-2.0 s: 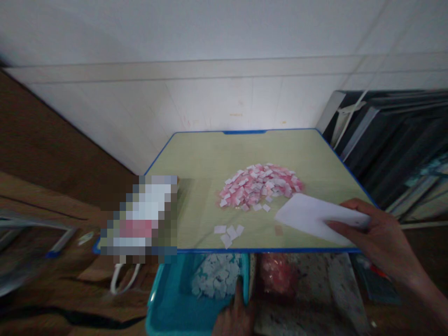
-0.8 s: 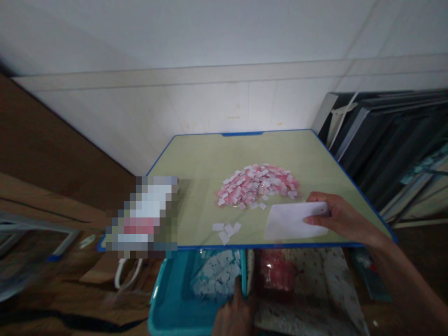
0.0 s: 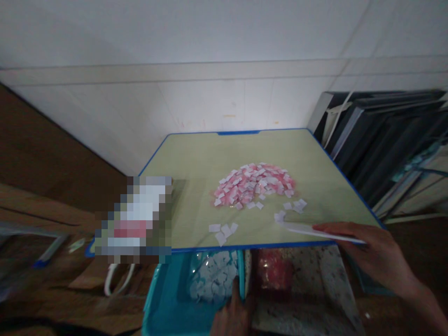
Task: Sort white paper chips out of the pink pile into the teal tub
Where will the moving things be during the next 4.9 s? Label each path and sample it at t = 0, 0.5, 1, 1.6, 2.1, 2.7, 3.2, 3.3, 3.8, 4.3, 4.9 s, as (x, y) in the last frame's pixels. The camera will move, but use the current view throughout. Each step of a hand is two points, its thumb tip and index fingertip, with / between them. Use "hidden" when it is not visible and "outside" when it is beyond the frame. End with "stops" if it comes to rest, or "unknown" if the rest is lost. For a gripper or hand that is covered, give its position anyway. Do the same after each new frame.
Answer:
white plastic scraper: (322, 233) (333, 225) (331, 230) (285, 221) (273, 232) (314, 220) (280, 225) (277, 230) (278, 223) (296, 232) (266, 239)
left hand: (245, 329)/(254, 296) (245, 331)/(255, 299) (245, 330)/(254, 295) (244, 333)/(256, 290) (240, 321)/(256, 296) (243, 323)/(257, 296) (239, 316)/(256, 295) (238, 318)/(256, 295) (240, 318)/(256, 296) (245, 321)/(256, 298) (245, 320)/(254, 300)
right hand: (336, 237)/(324, 231) (348, 240)/(334, 227) (347, 243)/(332, 232) (309, 236)/(291, 227) (297, 240)/(278, 232) (321, 229)/(315, 221) (300, 237)/(284, 228) (299, 240)/(282, 233) (303, 233)/(283, 224) (312, 243)/(297, 232) (287, 249)/(270, 244)

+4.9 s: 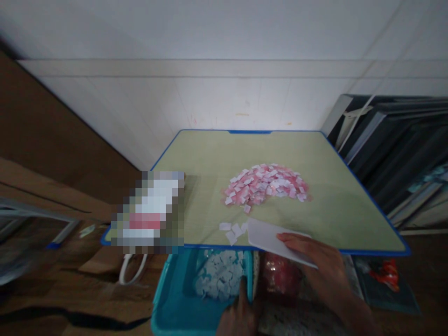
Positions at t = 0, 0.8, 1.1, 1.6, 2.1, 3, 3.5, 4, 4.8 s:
white plastic scraper: (279, 242) (316, 252) (278, 241) (306, 223) (314, 238) (319, 252) (301, 209) (284, 194) (274, 195)
left hand: (249, 320)/(259, 301) (249, 321)/(259, 301) (245, 315)/(260, 296) (249, 312)/(260, 297) (250, 313)/(261, 299) (246, 317)/(261, 291) (247, 317)/(261, 295) (246, 316)/(258, 301) (248, 314)/(261, 295)
right hand: (300, 254)/(282, 247) (334, 258)/(327, 255) (292, 240)/(283, 242) (314, 228)/(311, 227) (319, 246)/(307, 237) (327, 257)/(314, 252) (307, 213)/(308, 212) (293, 195)/(294, 191) (282, 196)/(283, 192)

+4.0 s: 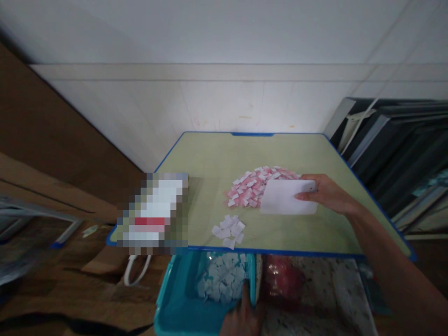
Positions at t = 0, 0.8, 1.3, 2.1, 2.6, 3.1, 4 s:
white plastic scraper: (288, 197) (278, 197) (293, 214) (310, 231) (328, 251) (276, 218) (233, 231)
small bunch of white paper chips: (229, 230) (229, 230) (229, 230) (229, 230) (229, 230) (229, 230) (213, 247)
left hand: (249, 320)/(261, 305) (251, 318)/(264, 299) outside/(261, 304) (258, 334)/(262, 294) outside/(262, 301) (250, 319)/(264, 301) (254, 315)/(263, 304)
right hand: (297, 198)/(298, 194) (286, 198)/(287, 195) (301, 214)/(301, 208) (319, 234)/(330, 235) (341, 251)/(346, 261) (284, 219)/(285, 216) (245, 229)/(243, 224)

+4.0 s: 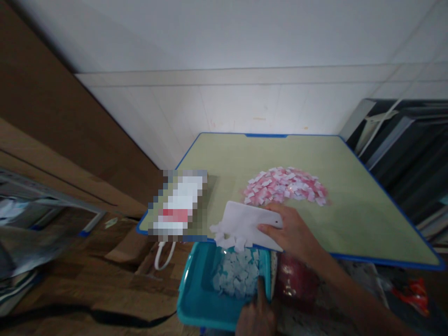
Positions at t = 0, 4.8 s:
white plastic scraper: (251, 226) (308, 198)
left hand: (267, 310)/(275, 301) (257, 301)/(271, 289)
right hand: (262, 224)/(260, 220) (316, 204)/(312, 201)

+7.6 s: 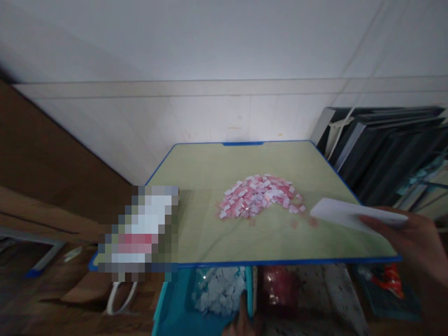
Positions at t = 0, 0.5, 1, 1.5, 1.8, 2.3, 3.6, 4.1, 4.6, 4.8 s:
white plastic scraper: (354, 216) (342, 216) (367, 231) (322, 248) (342, 219) (329, 238) (318, 237) (320, 231) (348, 242) (331, 240)
right hand: (358, 217)/(361, 210) (351, 222)/(356, 216) (375, 236)/(381, 232) (333, 254)/(328, 249) (348, 229)/(346, 225) (340, 245)/(336, 239) (324, 244)/(323, 240) (326, 241)/(321, 237) (355, 250)/(357, 247) (340, 246)/(337, 242)

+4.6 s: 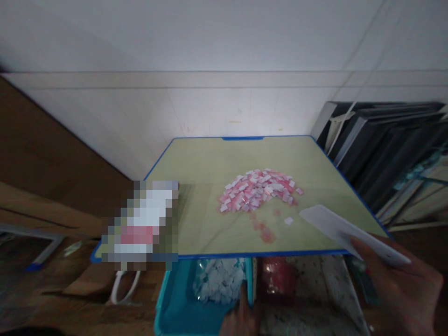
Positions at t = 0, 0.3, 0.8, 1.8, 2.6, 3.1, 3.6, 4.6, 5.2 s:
white plastic scraper: (348, 234) (332, 233) (356, 235) (332, 262) (265, 237) (259, 248) (258, 255) (302, 236) (360, 231)
white paper chip: (288, 221) (289, 219) (300, 221) (282, 248) (227, 243) (222, 254) stops
left hand: (249, 325)/(261, 305) (249, 327)/(260, 306) (252, 329)/(262, 300) outside/(261, 302) (251, 325)/(260, 309) (253, 318)/(261, 303) (261, 333)/(261, 309) outside/(261, 307) outside/(261, 304)
right hand: (355, 242)/(356, 239) (341, 238)/(338, 235) (360, 243)/(364, 237) (343, 275)/(331, 267) (272, 238)/(269, 238) (267, 250)/(260, 244) (264, 255)/(259, 252) (308, 242)/(308, 239) (363, 234)/(373, 231)

